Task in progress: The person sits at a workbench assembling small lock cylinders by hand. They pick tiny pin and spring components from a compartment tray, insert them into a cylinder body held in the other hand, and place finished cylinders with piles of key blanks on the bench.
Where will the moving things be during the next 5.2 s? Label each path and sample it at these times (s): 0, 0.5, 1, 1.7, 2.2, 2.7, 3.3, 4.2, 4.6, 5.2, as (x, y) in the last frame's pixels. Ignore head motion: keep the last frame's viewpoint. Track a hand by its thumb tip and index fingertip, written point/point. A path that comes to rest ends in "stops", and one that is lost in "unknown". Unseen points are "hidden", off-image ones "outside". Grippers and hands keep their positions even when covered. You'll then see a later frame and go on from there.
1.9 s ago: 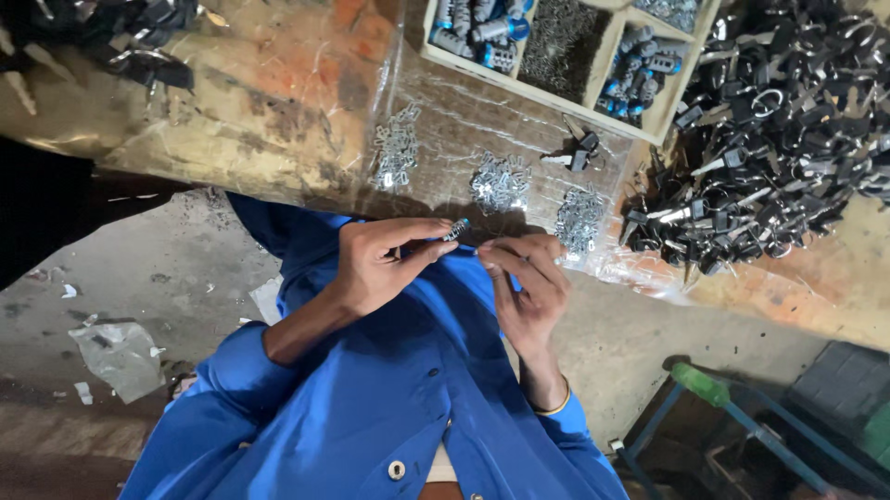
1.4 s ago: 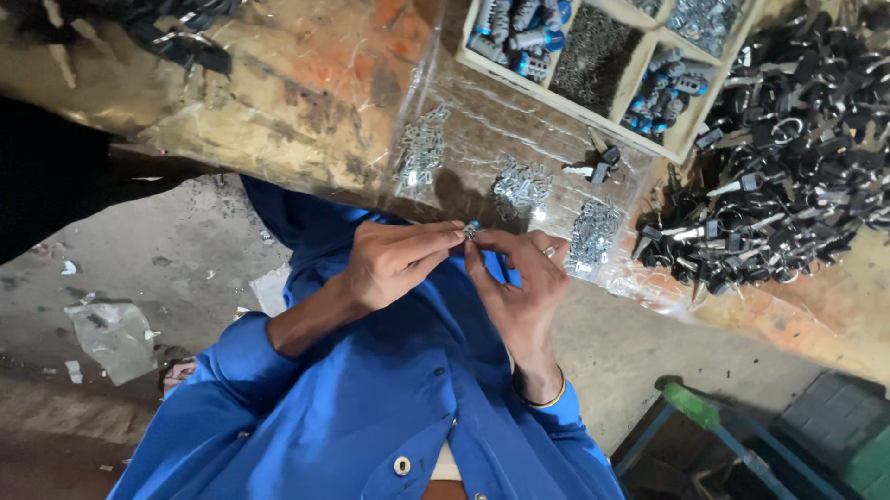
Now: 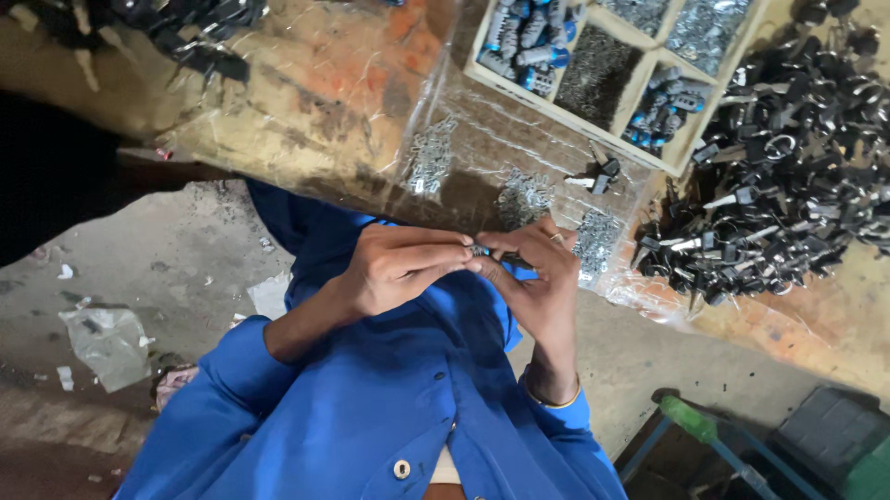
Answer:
silver lock cylinder with blue cap: (477, 250) (525, 238) (545, 245) hidden hidden hidden hidden hidden hidden hidden
pair of black-headed keys: (602, 176) (640, 220) (558, 271) hidden hidden hidden hidden hidden hidden hidden
silver lock cylinder with blue cap: hidden hidden hidden hidden hidden hidden hidden outside outside (665, 1)
pair of black-headed keys: hidden hidden hidden hidden (790, 249) (670, 183) (674, 163) (680, 131) stops
left hand: (460, 266)/(465, 252) (516, 239)/(530, 223) (539, 250)/(546, 230) (593, 233)/(611, 211) (694, 115)/(712, 105) (719, 104)/(744, 103) (677, 23)/(670, 5) (674, 6)/outside (669, 12)/outside (663, 18)/outside
right hand: (469, 263)/(489, 239) (644, 220)/(669, 206) (553, 257)/(569, 241) (738, 211)/(756, 200) (774, 221)/(786, 233) (671, 176)/(692, 163) (664, 77)/(678, 56) (703, 3)/outside outside (685, 6)/outside

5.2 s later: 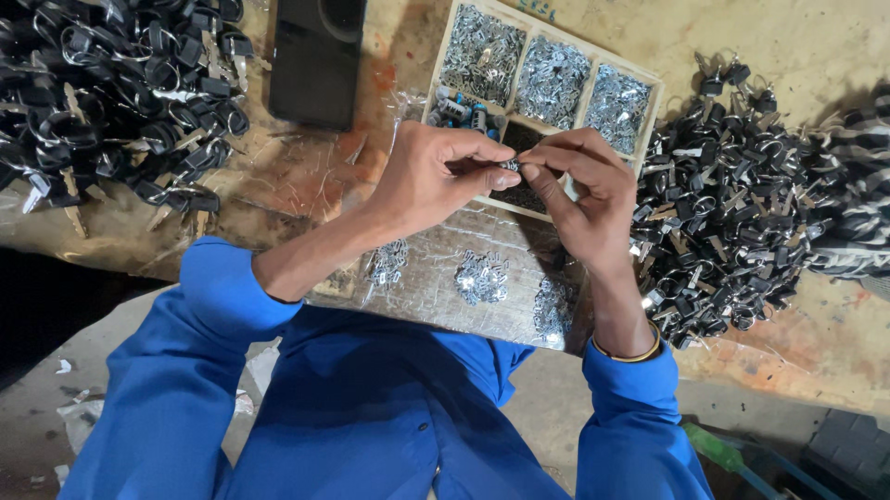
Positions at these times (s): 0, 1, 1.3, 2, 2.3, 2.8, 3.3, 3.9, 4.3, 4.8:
left hand: (510, 179)/(511, 153) (504, 180)/(508, 155) (500, 177)/(507, 152) (507, 183)/(504, 160) (504, 179)/(509, 157) (500, 168)/(499, 149) stops
right hand: (526, 168)/(528, 152) (521, 167)/(525, 159) (520, 165)/(524, 154) (516, 165)/(521, 159) (526, 170)/(532, 160) (539, 159)/(530, 145) (532, 160)/(525, 144) (535, 145)/(528, 122) (538, 145)/(543, 141) (525, 157)/(527, 145)

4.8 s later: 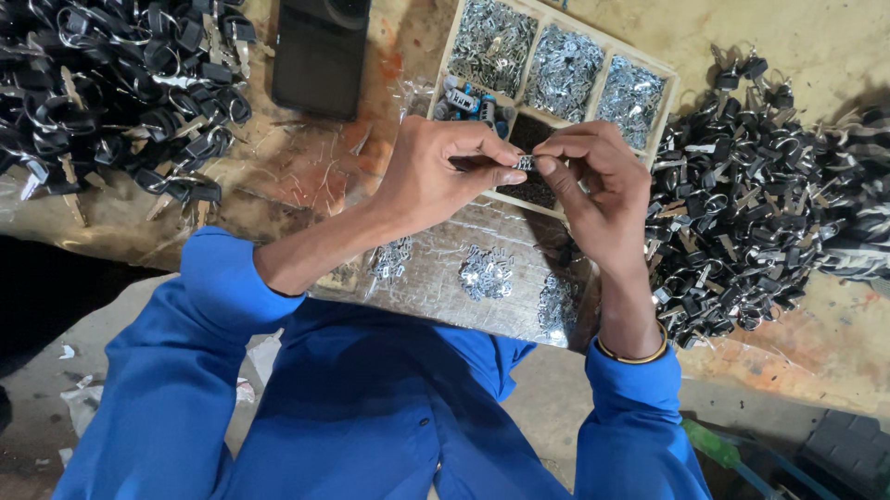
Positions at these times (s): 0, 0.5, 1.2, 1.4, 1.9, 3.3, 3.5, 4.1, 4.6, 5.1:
right hand: (541, 163)/(543, 151) (534, 164)/(539, 152) (546, 161)/(555, 157) (536, 170)/(544, 158) (530, 175)/(537, 163) (531, 163)/(534, 155) (528, 163)/(530, 155) (529, 163)/(532, 153) (518, 170)/(522, 155) (528, 166)/(531, 154)

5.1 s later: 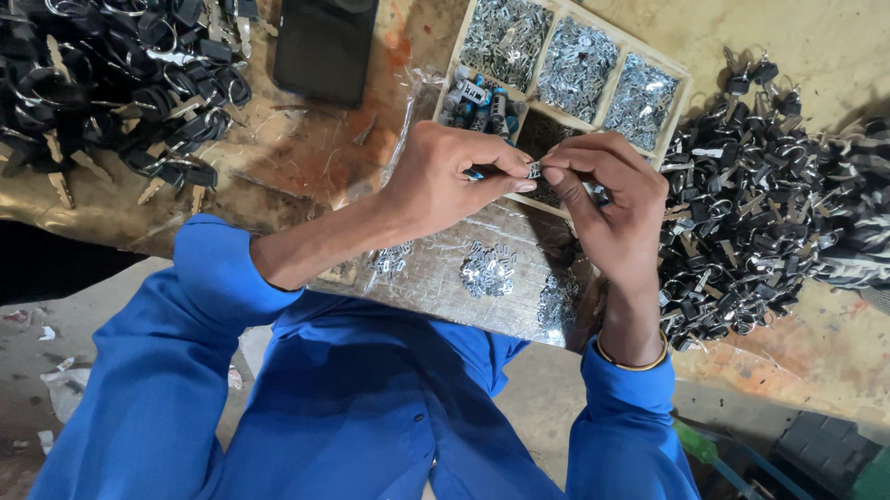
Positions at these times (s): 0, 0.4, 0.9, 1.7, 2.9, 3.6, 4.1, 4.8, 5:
silver lock cylinder with blue cap: (534, 169) (531, 170) (534, 175) (539, 185) (453, 322) (466, 345) stops
left hand: (524, 183)/(523, 169) (520, 182)/(522, 167) (521, 187)/(522, 177) (525, 196)/(528, 185) (443, 330)/(435, 318) (457, 357)/(456, 340) (460, 358)/(459, 340) (448, 363)/(451, 344) (446, 364)/(450, 348)
right hand: (548, 171)/(553, 159) (542, 171)/(548, 160) (549, 194)/(542, 169) (560, 177)/(563, 163) (515, 364)/(541, 338) (521, 363)/(564, 332) (502, 369)/(508, 365) (482, 361)/(496, 343) (472, 362)/(489, 354)

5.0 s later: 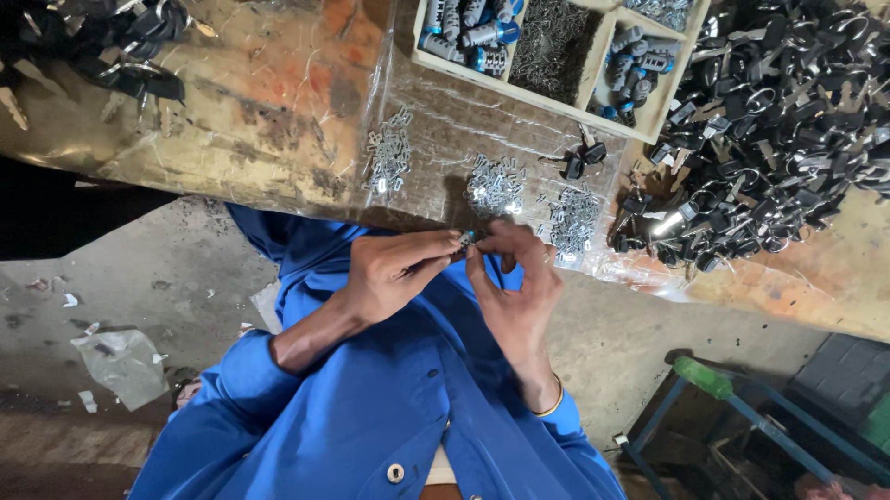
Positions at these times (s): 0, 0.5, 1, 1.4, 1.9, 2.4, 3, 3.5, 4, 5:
silver lock cylinder with blue cap: (467, 239) (465, 237) (465, 239) (457, 247) (454, 240) (456, 242) (468, 255) (452, 242) (429, 245) (391, 228)
left hand: (448, 257)/(451, 239) (457, 251)/(453, 233) (454, 254)/(451, 234) (447, 261)/(444, 242) (444, 255)/(440, 239) (447, 255)/(442, 236) (457, 269)/(453, 253) (444, 257)/(437, 240) (417, 258)/(412, 246) (379, 251)/(372, 231)
right hand: (474, 252)/(490, 241) (508, 263)/(514, 246) (482, 253)/(488, 235) (474, 254)/(489, 233) (487, 261)/(489, 254) (469, 254)/(497, 239) (517, 270)/(531, 244) (476, 269)/(482, 263) (437, 258)/(443, 241) (399, 246)/(402, 223)

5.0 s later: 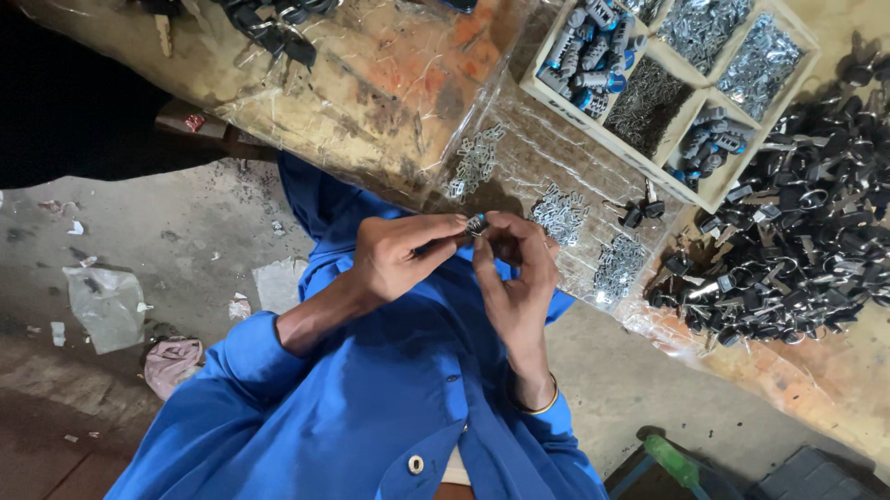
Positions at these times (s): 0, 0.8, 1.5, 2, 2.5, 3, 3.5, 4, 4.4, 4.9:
silver lock cylinder with blue cap: (474, 224) (439, 211) (464, 220) (501, 234) (545, 250) (541, 245) (581, 390) hidden hidden hidden
pair of black-headed keys: (641, 211) (641, 211) (641, 211) (641, 211) (668, 233) (550, 259) hidden hidden hidden hidden
pair of black-headed keys: hidden hidden hidden hidden hidden hidden hidden hidden (788, 279) (750, 263)
left hand: (455, 242)/(457, 222) (428, 229)/(424, 209) (452, 238)/(449, 220) (495, 276)/(514, 272) (534, 256)/(551, 232) (538, 251)/(543, 232) (520, 316)/(535, 290) (597, 268)/(611, 251) (701, 174)/(716, 171) (743, 157)/(749, 150)
right hand: (481, 241)/(492, 220) (455, 245)/(461, 229) (473, 240)/(509, 225) (501, 289)/(521, 266) (664, 229)/(695, 225) (568, 262)/(582, 247) (624, 378)/(621, 379) (758, 236)/(765, 219) (768, 255)/(797, 240) (735, 243)/(752, 241)

